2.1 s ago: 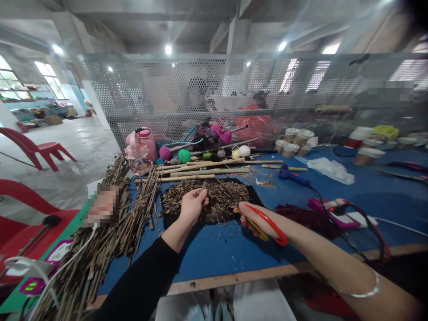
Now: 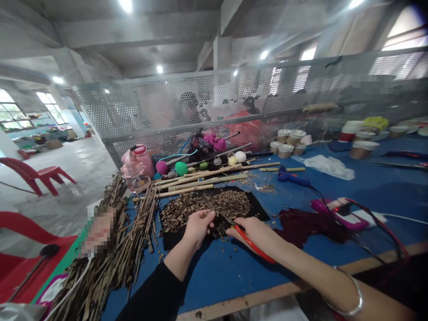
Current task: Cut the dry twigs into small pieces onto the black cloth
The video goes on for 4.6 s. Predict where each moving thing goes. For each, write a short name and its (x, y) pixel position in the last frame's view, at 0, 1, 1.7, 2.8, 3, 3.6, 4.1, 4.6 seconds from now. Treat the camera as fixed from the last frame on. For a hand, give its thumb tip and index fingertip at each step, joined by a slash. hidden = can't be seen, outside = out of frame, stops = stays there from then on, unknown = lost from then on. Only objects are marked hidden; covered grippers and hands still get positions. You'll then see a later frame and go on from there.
short dry twig piece: (215, 215) (213, 212) (210, 206) (218, 218) (218, 217) (214, 212) (216, 215) (214, 213)
left hand: (217, 211)/(216, 213) (216, 213)/(217, 214) (214, 208)/(213, 208) (225, 215)/(219, 220) (226, 216)/(221, 219) (218, 212)/(213, 209) (221, 214)/(215, 216) (218, 209)/(213, 212)
right hand: (227, 231)/(237, 237) (225, 241)/(231, 224) (232, 232)/(236, 221) (228, 237)/(235, 229) (228, 234)/(236, 231) (228, 242)/(232, 220) (227, 236)/(233, 227) (230, 227)/(235, 223)

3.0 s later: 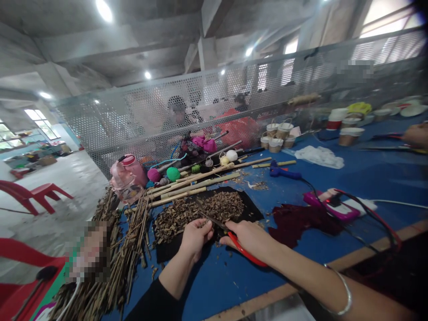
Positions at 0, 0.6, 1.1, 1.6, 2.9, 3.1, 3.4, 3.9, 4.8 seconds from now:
scissors with red and yellow handles: (230, 234) (231, 233) (231, 235) (233, 229) (222, 204) (224, 204) (224, 203) (228, 230) (228, 214)
short dry twig piece: (210, 222) (206, 217) (208, 220) (206, 218) (209, 212) (209, 214) (207, 213) (204, 219) (207, 218)
left hand: (217, 220)/(213, 224) (209, 216)/(205, 214) (213, 218)/(207, 221) (209, 213)/(205, 217) (212, 219)/(205, 205) (210, 218)/(210, 211) (207, 213)/(208, 213) (209, 214)/(207, 217) (210, 215)/(209, 215)
right hand: (221, 239)/(230, 234) (221, 248)/(225, 223) (220, 241)/(226, 230) (222, 231)/(228, 226) (211, 211)/(212, 200) (209, 214)/(212, 201) (210, 213)/(213, 199) (220, 249)/(219, 221) (217, 220)/(224, 220)

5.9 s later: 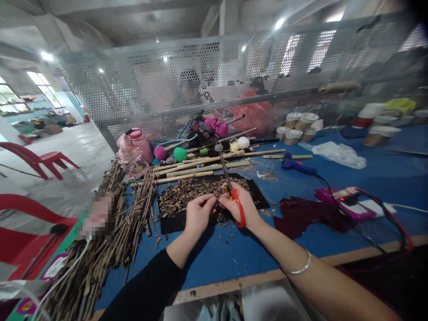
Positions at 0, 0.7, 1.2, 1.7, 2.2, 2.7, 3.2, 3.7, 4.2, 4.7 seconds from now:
scissors with red and yellow handles: (232, 192) (233, 194) (233, 191) (232, 213) (232, 214) (233, 215) (232, 213) (231, 215) (243, 198) (252, 190)
pile of chopped twig bits: (200, 193) (200, 193) (200, 193) (200, 193) (200, 193) (200, 193) (200, 193) (200, 193) (200, 193) (213, 196)
left hand: (217, 198)/(216, 196) (218, 202)/(222, 200) (219, 203)/(225, 203) (216, 195)/(212, 200) (218, 200)/(218, 203) (218, 198)/(218, 201) (218, 198)/(216, 199) (218, 198)/(218, 203) (210, 199)/(208, 191) (224, 203)/(218, 188)
right hand: (218, 199)/(221, 188) (218, 201)/(222, 191) (218, 198)/(223, 191) (222, 229)/(225, 203) (223, 227)/(225, 205) (225, 219)/(228, 216) (220, 230)/(225, 203) (221, 221)/(224, 212) (234, 204)/(234, 200) (250, 183)/(243, 193)

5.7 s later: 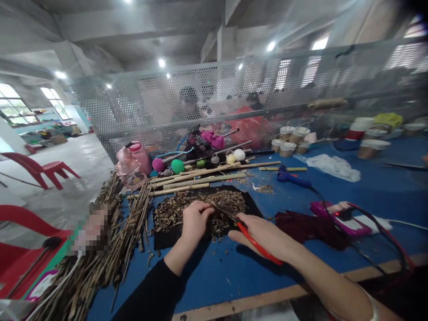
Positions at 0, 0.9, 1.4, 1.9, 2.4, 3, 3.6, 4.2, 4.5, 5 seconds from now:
scissors with red and yellow handles: (241, 226) (246, 223) (253, 234) (245, 194) (254, 179) (250, 182) (246, 185) (247, 185) (247, 184) (240, 223)
left hand: (212, 209)/(213, 208) (216, 220)/(207, 198) (212, 213)/(215, 204) (192, 207)/(196, 202) (239, 237)/(240, 239) (217, 214)/(215, 193) (190, 209)/(197, 205) (196, 218)/(198, 219) (202, 214)/(203, 218) (211, 209)/(204, 207)
right hand: (230, 233)/(238, 229) (240, 214)/(243, 228) (243, 216)/(248, 242) (249, 182)/(235, 198) (265, 169)/(239, 177) (257, 172)/(236, 179) (253, 174)/(233, 181) (253, 174)/(233, 182) (252, 174)/(233, 183) (228, 225)/(244, 237)

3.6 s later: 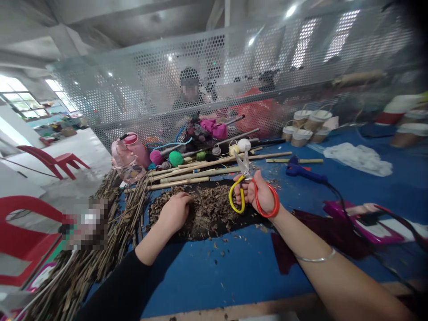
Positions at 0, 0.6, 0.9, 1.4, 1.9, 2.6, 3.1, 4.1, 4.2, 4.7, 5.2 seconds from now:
scissors with red and yellow handles: (248, 181) (249, 181) (248, 180) (237, 226) (232, 232) (261, 183) (263, 185) (258, 189) stops
left hand: (186, 205)/(194, 200) (192, 216)/(194, 216) (199, 211)/(200, 214) (207, 207)/(200, 204) (210, 211)/(197, 208) (214, 195)/(215, 192) (236, 192)/(236, 184) (168, 210)/(169, 211) (171, 207)/(171, 203) (188, 205)/(191, 203) (172, 201)/(173, 190)
right hand: (256, 169)/(234, 176) (256, 169)/(233, 177) (256, 169)/(233, 179) (223, 229)/(241, 241) (215, 233)/(234, 244) (268, 172)/(249, 184) (270, 175)/(251, 183) (262, 179)/(246, 188) (262, 179)/(246, 189) (262, 179)/(245, 187) (258, 181)/(244, 190)

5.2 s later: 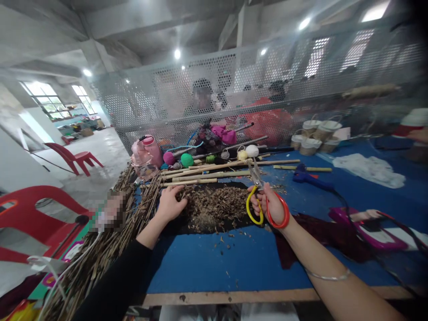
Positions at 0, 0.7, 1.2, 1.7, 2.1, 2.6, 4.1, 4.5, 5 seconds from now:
left hand: (184, 197)/(184, 187) (189, 194)/(192, 193) (204, 207)/(206, 200) (198, 191)/(197, 190) (191, 187)/(189, 191) (180, 222)/(188, 202) (171, 208)/(168, 196) (198, 205)/(186, 194) (173, 198)/(182, 189)

